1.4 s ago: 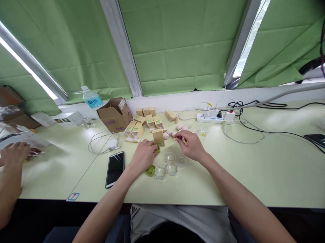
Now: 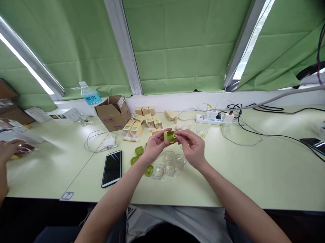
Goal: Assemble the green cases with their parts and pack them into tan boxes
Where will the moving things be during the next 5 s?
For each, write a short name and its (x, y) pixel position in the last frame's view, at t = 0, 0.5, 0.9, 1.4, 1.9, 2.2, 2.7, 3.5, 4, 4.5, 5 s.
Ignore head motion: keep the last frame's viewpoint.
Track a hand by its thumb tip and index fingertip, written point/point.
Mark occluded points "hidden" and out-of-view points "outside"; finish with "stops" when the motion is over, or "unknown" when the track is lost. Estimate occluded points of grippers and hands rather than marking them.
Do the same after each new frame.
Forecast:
green plastic case base: (170, 136) (170, 138) (172, 140) (171, 141) (171, 139) (170, 138) (170, 138) (168, 136) (162, 130) stops
small gold metal clip: (174, 136) (173, 139) (173, 139) (173, 139) (172, 140) (171, 139) (171, 139) (169, 137) (161, 130) stops
left hand: (170, 141)/(171, 129) (172, 144)/(173, 131) (175, 148)/(175, 133) (175, 149)/(175, 134) (172, 146)/(169, 134) (169, 144)/(167, 135) (169, 144)/(168, 135) (166, 139)/(166, 132) (158, 129)/(162, 127) (161, 132)/(162, 128) (161, 133)/(162, 128)
right hand: (178, 136)/(175, 134) (177, 139)/(172, 138) (177, 139)/(173, 140) (176, 140)/(171, 142) (170, 146)/(170, 132) (174, 143)/(170, 139) (174, 143)/(169, 140) (175, 141)/(173, 135) (186, 137)/(183, 132) (186, 135)/(183, 131) (184, 141)/(181, 135)

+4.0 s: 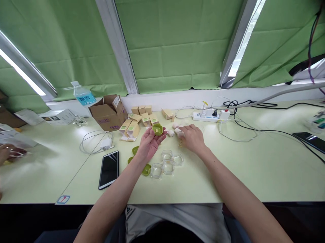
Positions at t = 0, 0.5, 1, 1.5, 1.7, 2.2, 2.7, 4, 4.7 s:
green plastic case base: (158, 129) (159, 130) (160, 131) (159, 131) (159, 132) (160, 132) (164, 134) stops
small gold metal clip: (158, 130) (159, 131) (160, 131) (159, 132) (159, 132) (160, 132) hidden (162, 139) (160, 138)
pale pink rounded ornament: hidden hidden (180, 137) (183, 128) (186, 126) (181, 126) (171, 134) (172, 135) (169, 134)
left hand: (154, 129)/(158, 127) (157, 132)/(158, 127) (158, 132)/(158, 127) (159, 134)/(158, 127) (159, 135)/(158, 127) (160, 136)/(158, 127) (169, 143)/(161, 129) (174, 145)/(165, 131) (172, 141)/(163, 131)
right hand: (183, 136)/(180, 131) (183, 134)/(180, 129) (181, 140)/(178, 134) (181, 130)/(183, 125) (181, 128)/(186, 123) (177, 129)/(182, 123) (166, 138)/(169, 130) (167, 136)/(169, 133) (167, 133)/(167, 130)

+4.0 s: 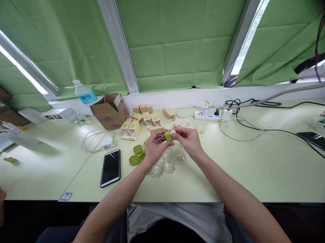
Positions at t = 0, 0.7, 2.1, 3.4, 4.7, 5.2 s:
pale pink rounded ornament: (173, 134) (171, 133) (171, 134) (166, 134) (168, 136) (170, 136)
left hand: (175, 144)/(167, 130) (173, 140)/(164, 130) (172, 141)/(166, 129) (160, 131)/(168, 132) (170, 137)/(173, 131) (169, 138)/(169, 125)

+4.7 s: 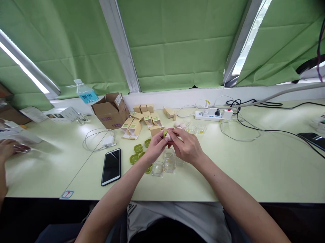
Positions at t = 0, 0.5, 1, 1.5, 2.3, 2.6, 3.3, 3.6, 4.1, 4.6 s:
left hand: (170, 137)/(173, 131) (169, 137)/(170, 125) (167, 136)/(171, 129) (168, 135)/(171, 129) (170, 135)/(169, 129) (171, 137)/(169, 129) (163, 136)/(163, 126) (162, 139)/(165, 125) (167, 142)/(164, 128) (170, 141)/(162, 133)
right hand: (173, 139)/(166, 130) (172, 138)/(170, 131) (170, 138)/(171, 133) (171, 140)/(171, 135) (172, 140)/(169, 131) (173, 138)/(169, 131) (173, 138)/(167, 130) (171, 139)/(165, 134) (172, 140)/(161, 137) (168, 135)/(172, 124)

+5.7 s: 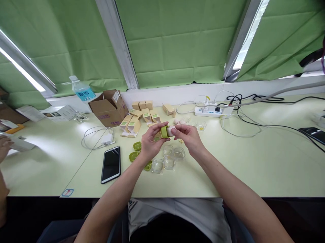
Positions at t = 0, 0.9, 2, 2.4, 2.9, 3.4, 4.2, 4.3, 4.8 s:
green plastic case base: (165, 132) (169, 135) (167, 132) (158, 125) (157, 124) (164, 128) (168, 132) stops
small gold metal clip: (159, 134) (163, 136) (156, 128) (154, 126) (152, 125) (159, 128) (163, 129) stops
pale pink rounded ornament: (171, 131) (173, 133) (171, 129) (164, 127) (162, 125) (169, 130) hidden hidden hidden
clear plastic case cover: (179, 154) (179, 154) (179, 154) (179, 154) (181, 150) (176, 133) (173, 137) stops
left hand: (171, 140)/(163, 126) (172, 140)/(167, 129) (170, 138)/(164, 127) (162, 130)/(159, 120) (161, 127)/(158, 119) (167, 135)/(165, 122) (165, 131)/(167, 126) stops
right hand: (169, 130)/(169, 130) (169, 131)/(169, 130) (169, 129)/(167, 128) (177, 132)/(177, 127) (184, 157)/(180, 146) (176, 136)/(170, 125) (174, 129)/(170, 132) (173, 129)/(170, 132) (172, 129)/(167, 130)

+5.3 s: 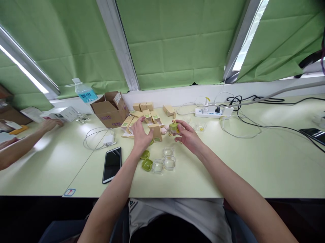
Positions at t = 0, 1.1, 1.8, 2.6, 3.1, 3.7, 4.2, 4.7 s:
green plastic case base: (174, 127) (173, 124) (169, 128) (170, 128) (169, 135) hidden hidden hidden
small tan cardboard box: (156, 133) (164, 139) (166, 142) (167, 142) (168, 142) (165, 140) stops
left hand: (152, 128)/(146, 119) (162, 139)/(164, 130) (163, 134)/(162, 133) (163, 139)/(163, 135) (164, 139)/(163, 135) (159, 139)/(163, 130) (163, 137)/(165, 128) (165, 141)/(163, 139)
right hand: (177, 125)/(174, 122) (171, 126)/(170, 122) (168, 133)/(168, 125) (168, 132)/(168, 127) (171, 136)/(167, 133) (176, 134)/(171, 127) (174, 139)/(168, 139) (169, 141)/(168, 136)

